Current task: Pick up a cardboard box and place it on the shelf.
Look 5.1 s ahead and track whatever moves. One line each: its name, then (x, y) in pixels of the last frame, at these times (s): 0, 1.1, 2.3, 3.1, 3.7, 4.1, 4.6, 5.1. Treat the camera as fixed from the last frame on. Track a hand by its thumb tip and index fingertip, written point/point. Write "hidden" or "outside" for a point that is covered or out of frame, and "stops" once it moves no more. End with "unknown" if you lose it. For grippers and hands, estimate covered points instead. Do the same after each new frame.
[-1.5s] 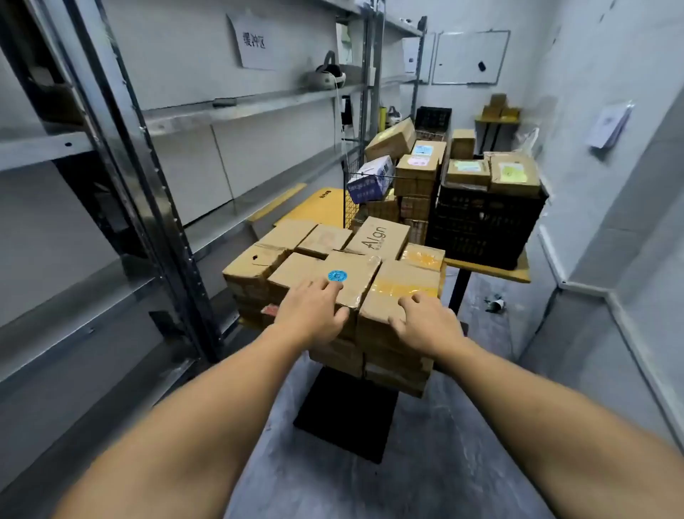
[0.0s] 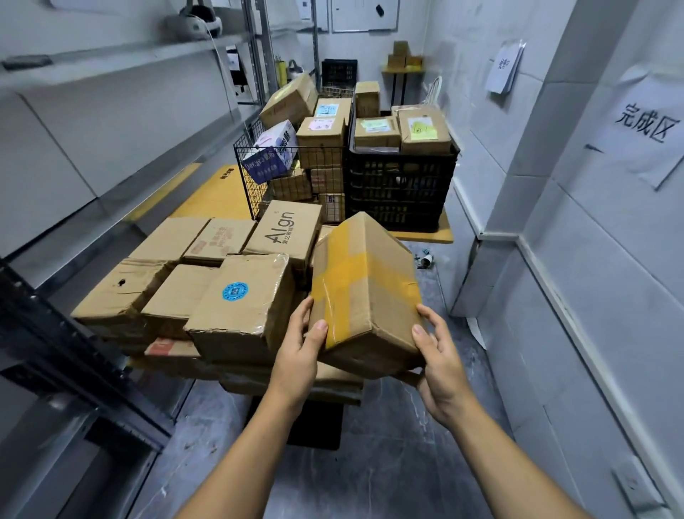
cardboard box with yellow tape: (366, 294) (369, 293) (369, 298) (71, 341) hidden hidden hidden hidden
left hand: (326, 322)/(315, 297) (330, 336)/(319, 308) (342, 355)/(319, 312) outside unknown
right hand: (412, 326)/(413, 306) (416, 329)/(414, 312) (384, 346)/(416, 296) (115, 392)/(152, 316) unknown

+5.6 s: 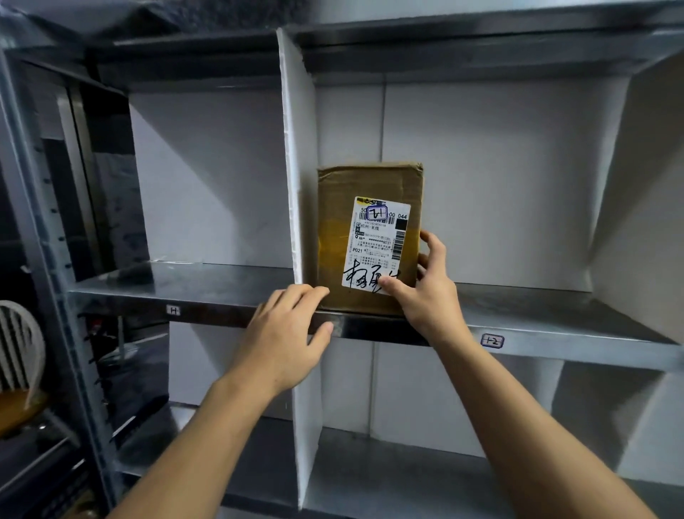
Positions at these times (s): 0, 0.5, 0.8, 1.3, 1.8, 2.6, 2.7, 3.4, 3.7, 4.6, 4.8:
left hand: (328, 321)/(325, 286) (313, 330)/(315, 297) (337, 352)/(341, 315) outside/(670, 480) unknown
right hand: (379, 277)/(419, 229) (380, 270)/(414, 231) (411, 279)/(435, 248) outside unknown

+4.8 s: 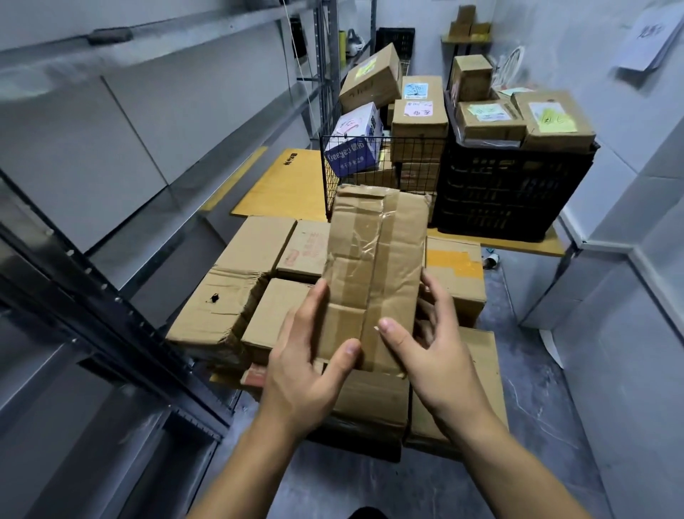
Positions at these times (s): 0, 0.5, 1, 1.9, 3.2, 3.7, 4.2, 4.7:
cardboard box with round blue sticker and blue-topped label: (372, 280) (369, 281) (330, 297) (289, 436) hidden hidden hidden hidden
left hand: (352, 339)/(321, 277) (323, 331)/(307, 290) (306, 364)/(276, 314) outside unknown
right hand: (382, 323)/(416, 266) (414, 324)/(435, 279) (391, 344)/(399, 293) outside/(338, 503) unknown

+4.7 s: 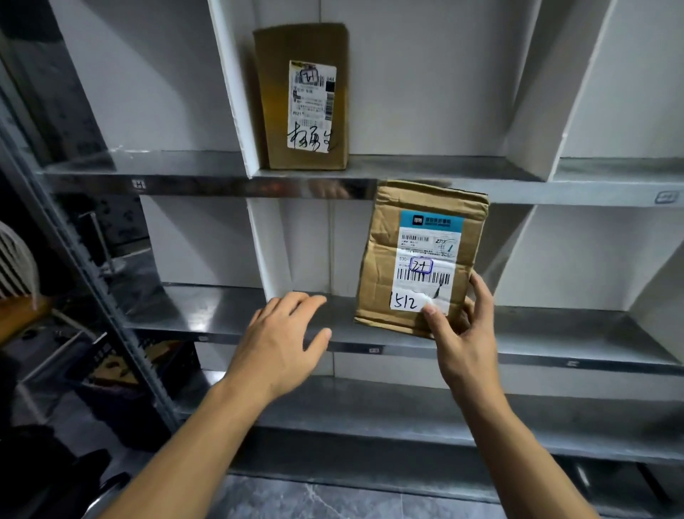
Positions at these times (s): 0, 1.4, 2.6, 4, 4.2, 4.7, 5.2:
cardboard box with round blue sticker and blue-topped label: (421, 259) (451, 42) (130, 272) (166, 270) (166, 270) (166, 270) hidden
left hand: (326, 327)/(322, 296) (329, 165)/(332, 135) (58, 325)/(66, 295) (111, 307)/(123, 291) (112, 317)/(126, 299) (210, 386)/(234, 363) outside
right hand: (428, 306)/(466, 269) (456, 103)/(508, 51) (148, 309)/(166, 274) (180, 303)/(203, 289) (177, 326)/(196, 314) (251, 435)/(277, 429) outside

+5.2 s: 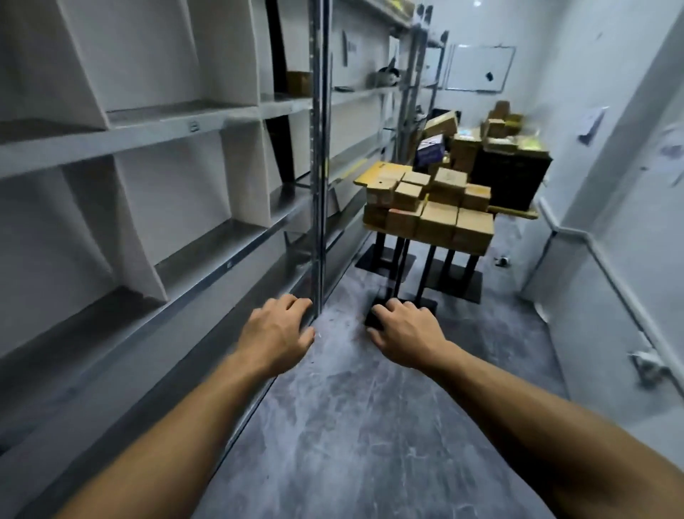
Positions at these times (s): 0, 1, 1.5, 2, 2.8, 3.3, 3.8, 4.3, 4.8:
small cardboard box with white label: (407, 196) (407, 196) (407, 196) (407, 196) (416, 188) (421, 177) (416, 175) (422, 175) (404, 174)
left hand: (315, 325)/(310, 299) (385, 200)/(385, 190) (394, 187)/(394, 180) (406, 180)/(405, 175) (409, 181)/(407, 177) (412, 168)/(413, 165) (416, 171)/(415, 162) (414, 170)/(412, 164) (402, 172)/(397, 162)
right hand: (367, 329)/(376, 316) (409, 212)/(416, 209) (411, 194)/(416, 193) (414, 186)/(418, 186) (418, 189)/(422, 184) (426, 183)/(430, 173) (427, 169)/(426, 173) (429, 176)/(433, 171) (418, 177)/(420, 164)

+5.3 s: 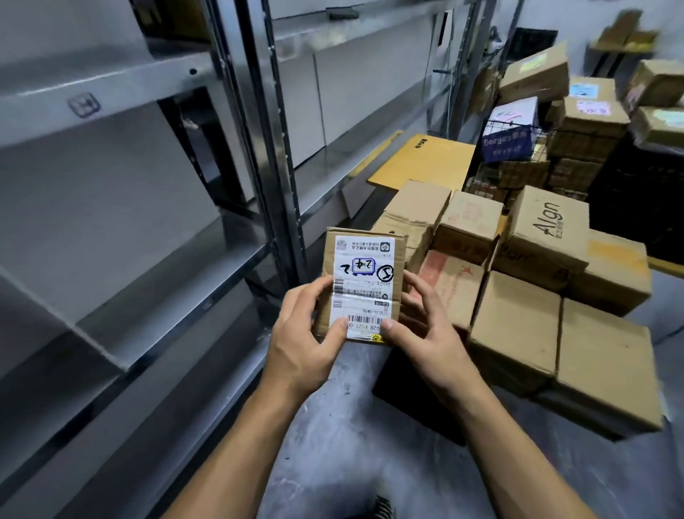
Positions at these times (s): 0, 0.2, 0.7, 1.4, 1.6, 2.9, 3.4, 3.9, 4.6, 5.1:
small cardboard box with white label: (361, 286) (333, 338) (298, 424) outside hidden (138, 262) (112, 267) (109, 273) stops
left hand: (344, 322)/(334, 278) (313, 380)/(302, 330) (266, 487)/(248, 416) outside unknown
right hand: (381, 326)/(397, 270) (347, 393)/(371, 321) (327, 474)/(348, 388) outside outside (179, 292)/(168, 247) (152, 295)/(140, 257) (147, 297)/(135, 265) (271, 294)/(272, 277) (388, 265)/(395, 250)

